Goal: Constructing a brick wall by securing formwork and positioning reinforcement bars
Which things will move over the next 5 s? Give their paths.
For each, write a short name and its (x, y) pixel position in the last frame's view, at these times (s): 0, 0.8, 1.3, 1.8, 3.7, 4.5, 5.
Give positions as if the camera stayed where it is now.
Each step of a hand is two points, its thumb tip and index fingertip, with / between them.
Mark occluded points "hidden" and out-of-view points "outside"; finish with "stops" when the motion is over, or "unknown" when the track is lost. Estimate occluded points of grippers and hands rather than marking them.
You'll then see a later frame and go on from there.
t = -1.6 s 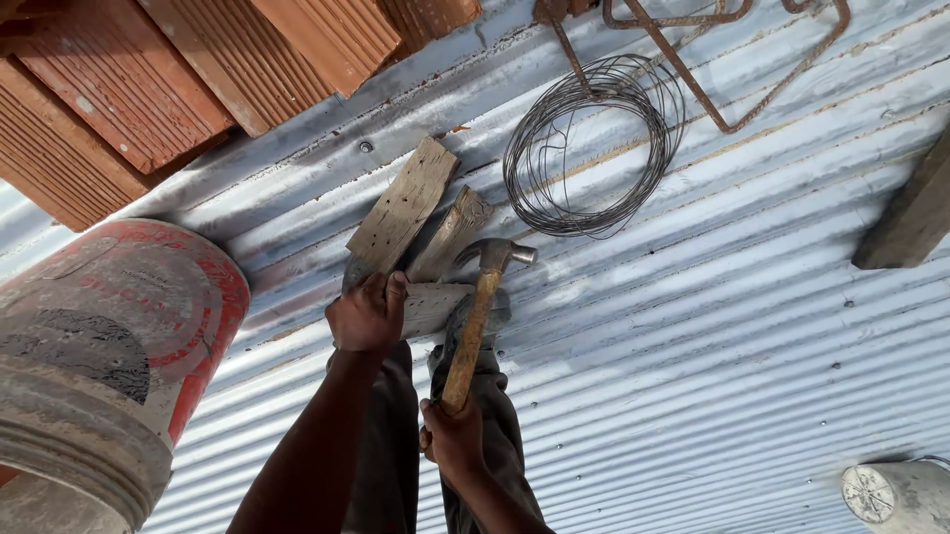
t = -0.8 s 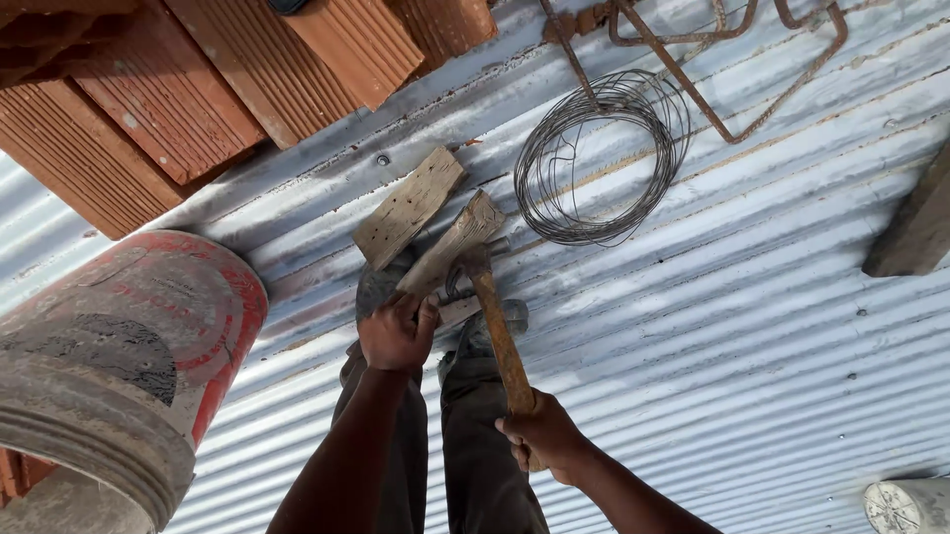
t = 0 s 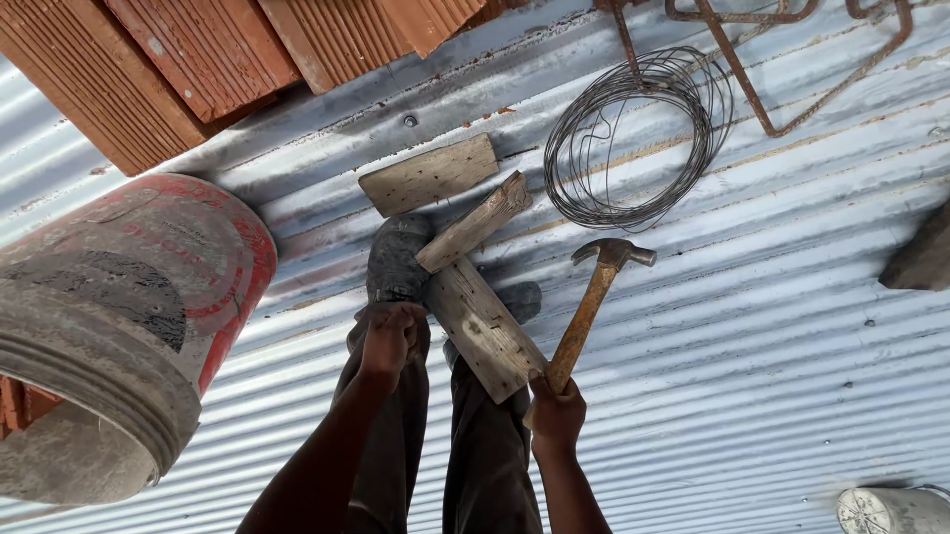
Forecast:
claw hammer with wooden handle: (583, 319) (577, 305) (629, 331) (629, 330) hidden (522, 356) (485, 356)
narrow wooden board with nail holes: (429, 174) (429, 174) (432, 184) (195, 229) outside outside outside
tapered wooden block: (473, 223) (377, 121) (318, 108) stops
bunch of rusty nails: hidden hidden hidden hidden hidden (341, 238) (65, 134)
left hand: (408, 323)/(424, 317) (346, 160)/(344, 130) (408, 215)/(384, 189) (233, 281)/(247, 275) (39, 48)/outside (328, 212)/(350, 217) (51, 120)/(30, 131)
right hand: (534, 375)/(538, 382) (530, 361)/(540, 374) (565, 381)/(573, 380) (596, 406)/(557, 389) unknown

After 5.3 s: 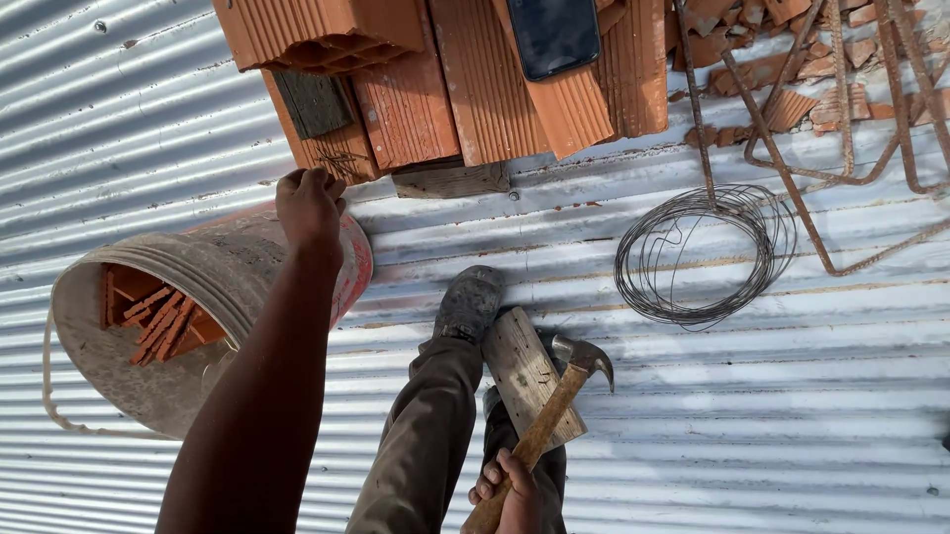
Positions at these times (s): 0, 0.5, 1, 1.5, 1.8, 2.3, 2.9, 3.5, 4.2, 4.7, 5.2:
claw hammer with wooden handle: (546, 423) (608, 447) (650, 420) (542, 304) (524, 294) (525, 269) (552, 277) (598, 305) (575, 341) (565, 319) (483, 158)
wide pale board with protruding nails: (531, 380) (538, 383) (509, 313) (417, 194) (407, 197) (400, 204) (392, 207) (403, 233) (416, 279) (448, 401) (308, 393)
left hand: (323, 178)/(310, 191) (533, 355)/(542, 342) (482, 337)/(470, 323) (410, 236)/(415, 220) (409, 231)/(409, 239) (398, 236)/(409, 233) (396, 238)/(411, 242) (421, 279)/(402, 244) (406, 303)/(416, 282) (443, 447)/(435, 413) (291, 443)/(297, 413)
right hand: (501, 452)/(508, 466) (550, 457)/(552, 465) (567, 440)/(567, 452) (490, 364)/(495, 359) (489, 304)/(499, 305) (516, 303)/(521, 306) (529, 302)/(537, 306) (571, 359)/(580, 369) (571, 377)/(575, 380) (557, 373)/(568, 343) (501, 261)/(492, 235)

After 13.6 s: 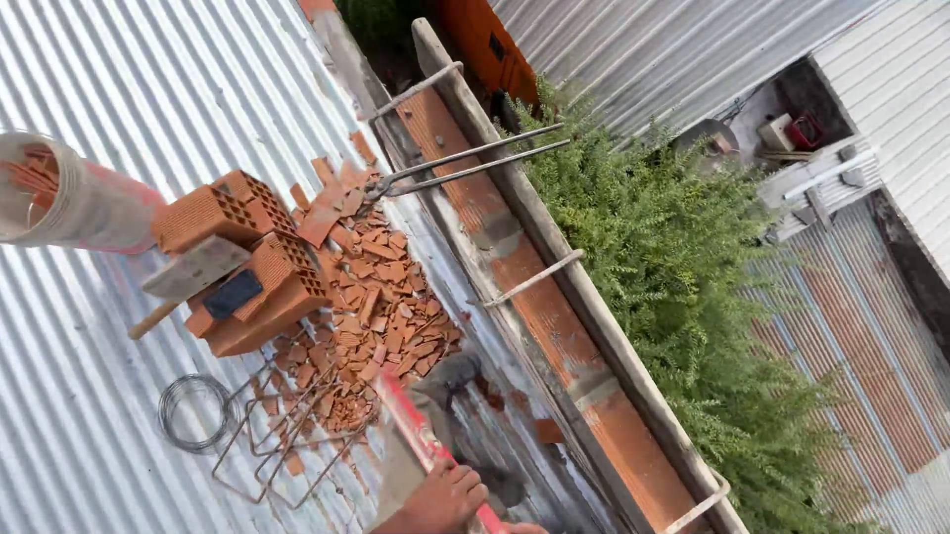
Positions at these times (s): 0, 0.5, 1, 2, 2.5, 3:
red spirit level: (436, 452) (316, 380) (299, 334) stops
bent rebar clamp: hidden hidden (661, 525) (664, 478) (669, 486) (667, 490)
left hand: (470, 515)/(479, 493) (365, 380)/(359, 368) (418, 413)/(422, 393) (689, 471)/(679, 459) (703, 471)/(689, 458) (702, 470)/(688, 464)

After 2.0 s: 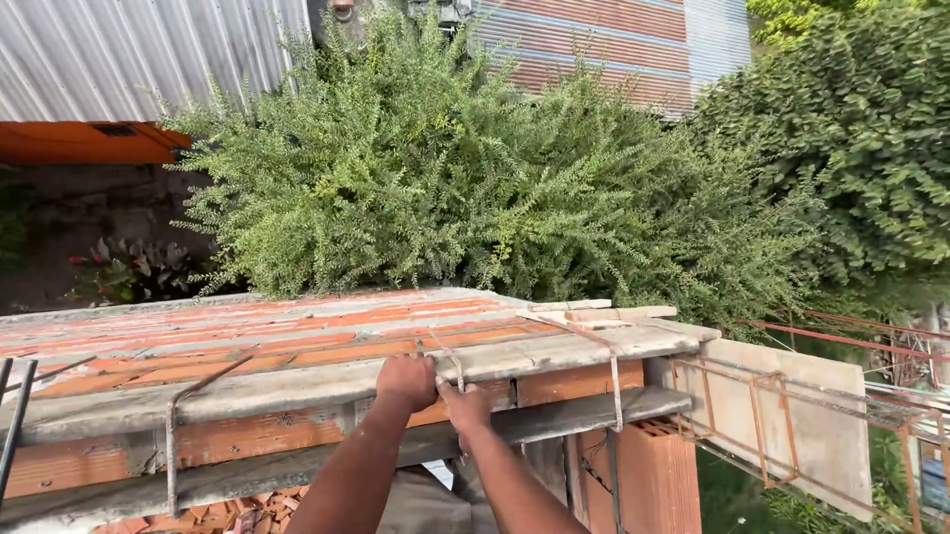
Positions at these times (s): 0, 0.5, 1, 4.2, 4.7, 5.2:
left hand: (429, 382)/(424, 377) (430, 375)/(425, 371) (428, 377)/(426, 377) (291, 529)/(292, 526) outside (219, 498)/(203, 479)
right hand: (439, 379)/(458, 401) (446, 374)/(459, 392) (447, 378)/(477, 389) unknown

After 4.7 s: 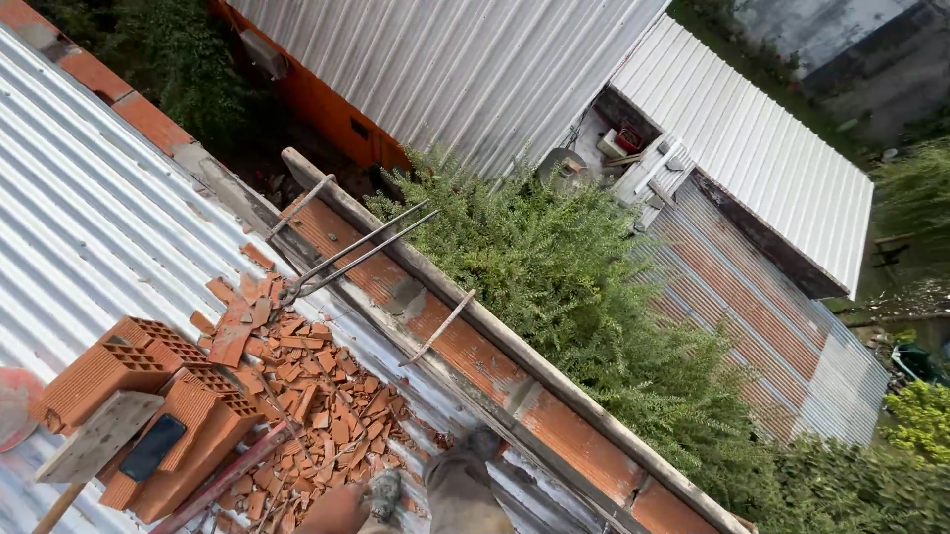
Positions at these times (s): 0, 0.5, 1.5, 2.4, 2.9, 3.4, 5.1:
bent rebar clamp: (441, 328) (441, 328) (455, 311) (454, 310) (452, 310) (433, 324) (323, 369)
left hand: (370, 505)/(373, 497) (452, 382)/(440, 363) (458, 325)/(450, 335) (468, 318)/(441, 340) (470, 320)/(437, 344) (430, 342)/(435, 342) (275, 415)/(263, 450)

